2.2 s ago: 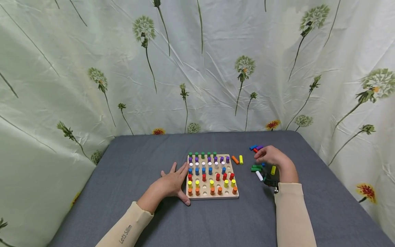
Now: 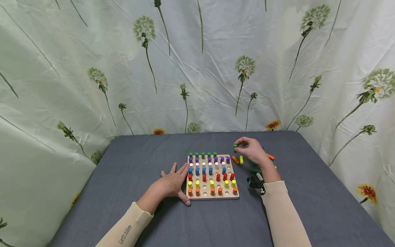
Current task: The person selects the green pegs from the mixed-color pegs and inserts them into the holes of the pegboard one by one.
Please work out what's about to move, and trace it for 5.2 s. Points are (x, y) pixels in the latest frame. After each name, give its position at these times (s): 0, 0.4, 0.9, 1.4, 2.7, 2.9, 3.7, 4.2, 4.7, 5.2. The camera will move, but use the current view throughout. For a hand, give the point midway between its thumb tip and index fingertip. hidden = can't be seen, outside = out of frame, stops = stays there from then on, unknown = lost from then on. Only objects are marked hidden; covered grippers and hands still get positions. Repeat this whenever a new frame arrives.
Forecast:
green wooden peg: (235, 148) (229, 149) (223, 152) stops
green wooden peg: (256, 170) (256, 170) (256, 170) (256, 170) (256, 170) (256, 170) (256, 170) (256, 170) (254, 170) (248, 162)
right hand: (234, 148) (227, 149) (221, 152) (221, 154) (221, 154) (222, 151) (248, 156) (254, 168) (254, 171) (247, 164)

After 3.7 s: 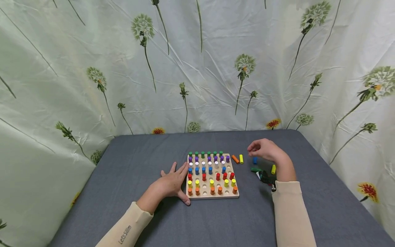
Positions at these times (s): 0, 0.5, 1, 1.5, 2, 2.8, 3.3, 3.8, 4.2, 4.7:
green wooden peg: (256, 169) (256, 169) (254, 169) (248, 161) (241, 148) (227, 151) stops
right hand: (248, 155) (254, 167) (254, 170) (246, 163) (239, 149) (226, 151) stops

